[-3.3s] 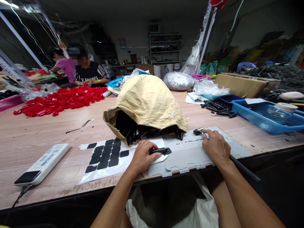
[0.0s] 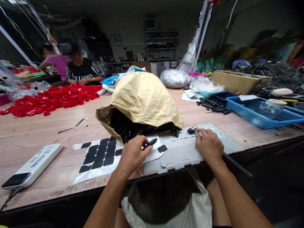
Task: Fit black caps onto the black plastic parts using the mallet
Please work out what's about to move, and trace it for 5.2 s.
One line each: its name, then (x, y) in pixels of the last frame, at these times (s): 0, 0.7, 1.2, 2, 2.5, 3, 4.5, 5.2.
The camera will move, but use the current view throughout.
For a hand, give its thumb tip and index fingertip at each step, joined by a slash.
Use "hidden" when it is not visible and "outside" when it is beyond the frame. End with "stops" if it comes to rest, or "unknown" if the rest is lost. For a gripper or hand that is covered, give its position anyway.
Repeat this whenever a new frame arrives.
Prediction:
small mallet with black handle: (199, 133) (198, 134) (199, 133) (198, 134) (198, 133) (197, 133) (159, 151) (203, 133)
black plastic part: (150, 144) (155, 150) (154, 150) (154, 150) (154, 150) (154, 151) (150, 150) (153, 151)
left hand: (149, 145)/(146, 145) (157, 153)/(154, 150) (156, 152)/(155, 150) (155, 153)/(154, 150) (155, 153)/(154, 150) (154, 153)/(153, 150) stops
right hand: (199, 135)/(198, 131) (199, 135)/(198, 131) (198, 134)/(198, 131) (196, 134)/(197, 131) (197, 133)/(198, 132) (196, 134)/(197, 132) (168, 158)/(159, 147) (206, 136)/(205, 132)

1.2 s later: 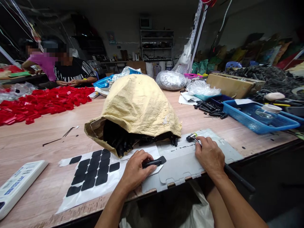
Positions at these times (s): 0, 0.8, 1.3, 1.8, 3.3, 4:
small mallet with black handle: (199, 141) (198, 142) (198, 141) (197, 141) (159, 166) (203, 140)
right hand: (198, 142)/(197, 139) (196, 142)/(197, 139) (196, 141)/(197, 139) (196, 141)/(197, 139) (169, 174)/(159, 162) (207, 144)/(205, 140)

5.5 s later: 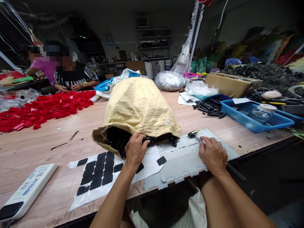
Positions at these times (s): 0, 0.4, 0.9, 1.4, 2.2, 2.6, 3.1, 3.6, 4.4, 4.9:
small mallet with black handle: (199, 139) (199, 139) (202, 139) (162, 164) (159, 168) (196, 142) (196, 138) stops
black plastic part: (145, 139) (150, 163) (153, 163) (151, 164) (149, 165) (152, 165) (172, 204) hidden hidden hidden
black plastic part: hidden hidden hidden hidden hidden hidden hidden hidden (168, 158) (156, 162)
left hand: (148, 140)/(146, 139) (149, 165)/(148, 162) (152, 166)/(152, 163) (153, 168)/(151, 164) (152, 168)/(150, 165) (152, 168)/(152, 165) (167, 206)/(168, 204) (185, 196)/(183, 186) (168, 161)/(167, 158) (157, 165)/(156, 162)
right hand: (202, 142)/(201, 138) (202, 142)/(202, 138) (202, 143)/(200, 140) (167, 170)/(160, 160) (168, 173)/(158, 162) (198, 146)/(195, 141) (198, 141)/(197, 137) stops

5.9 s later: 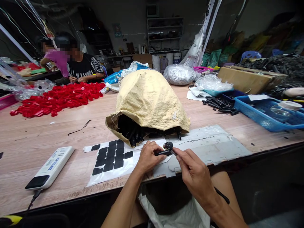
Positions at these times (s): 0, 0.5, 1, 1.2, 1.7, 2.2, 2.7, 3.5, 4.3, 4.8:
small mallet with black handle: (174, 153) (201, 136) (205, 135) (205, 135) (205, 135) (204, 135) (205, 135) (207, 138) (170, 158) (195, 144)
black plastic part: (162, 153) (163, 153) (172, 165) (182, 204) hidden hidden hidden hidden hidden hidden
black plastic part: hidden hidden hidden hidden hidden (154, 133) (166, 152) (160, 154) (158, 156) (161, 156)
left hand: (165, 156)/(163, 154) (164, 157)/(164, 154) (174, 170)/(174, 168) (179, 211)/(179, 206) (173, 181)/(174, 176) (154, 136)/(155, 132) (167, 156)/(165, 151) (160, 158)/(159, 154) stops
right hand: (180, 158)/(172, 149) (204, 140)/(201, 135) (207, 137)/(204, 133) (207, 137)/(205, 133) (207, 137)/(205, 133) (207, 137)/(205, 133) (207, 137)/(204, 133) (207, 142)/(204, 137) (175, 164)/(167, 152) (198, 147)/(194, 139)

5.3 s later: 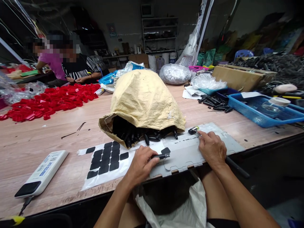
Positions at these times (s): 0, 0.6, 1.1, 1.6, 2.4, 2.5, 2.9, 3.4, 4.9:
small mallet with black handle: (199, 134) (199, 134) (199, 133) (199, 133) (200, 133) (199, 133) (199, 133) (199, 133) (167, 153)
black plastic part: (146, 139) (146, 139) (147, 141) (158, 151) (160, 149) (160, 146) (155, 153) stops
left hand: (160, 159)/(160, 159) (171, 200)/(171, 194) (149, 145)/(146, 146) (154, 157)/(154, 154) (163, 152)/(161, 149) (164, 148)/(162, 148) (158, 155)/(155, 152) (156, 155)/(156, 152) (156, 156)/(157, 152)
right hand: (201, 137)/(199, 132) (202, 137)/(200, 131) (201, 137)/(199, 131) (202, 137)/(200, 132) (202, 137)/(200, 132) (202, 137)/(200, 132) (202, 136)/(200, 132) (202, 137)/(200, 132) (173, 156)/(167, 148)

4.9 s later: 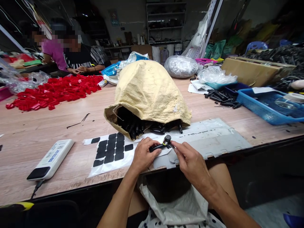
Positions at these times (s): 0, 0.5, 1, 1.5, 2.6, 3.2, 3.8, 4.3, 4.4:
small mallet with black handle: (172, 146) (175, 142) (169, 146) (177, 142) (175, 146) (195, 138) (202, 138) (208, 130) (208, 129)
left hand: (160, 149)/(161, 145) (161, 150)/(161, 146) (160, 151)/(161, 147) (160, 151)/(162, 147) (160, 151)/(162, 148) (160, 147)/(162, 148) (157, 141)/(153, 152) (159, 145)/(160, 146) (159, 148)/(160, 145)
right hand: (179, 149)/(171, 141) (179, 146)/(172, 137) (176, 152)/(167, 142) (182, 151)/(172, 139) (181, 152)/(171, 143) (197, 142)/(192, 134) (205, 141)/(201, 136) (209, 132)/(208, 128) (208, 130)/(207, 127)

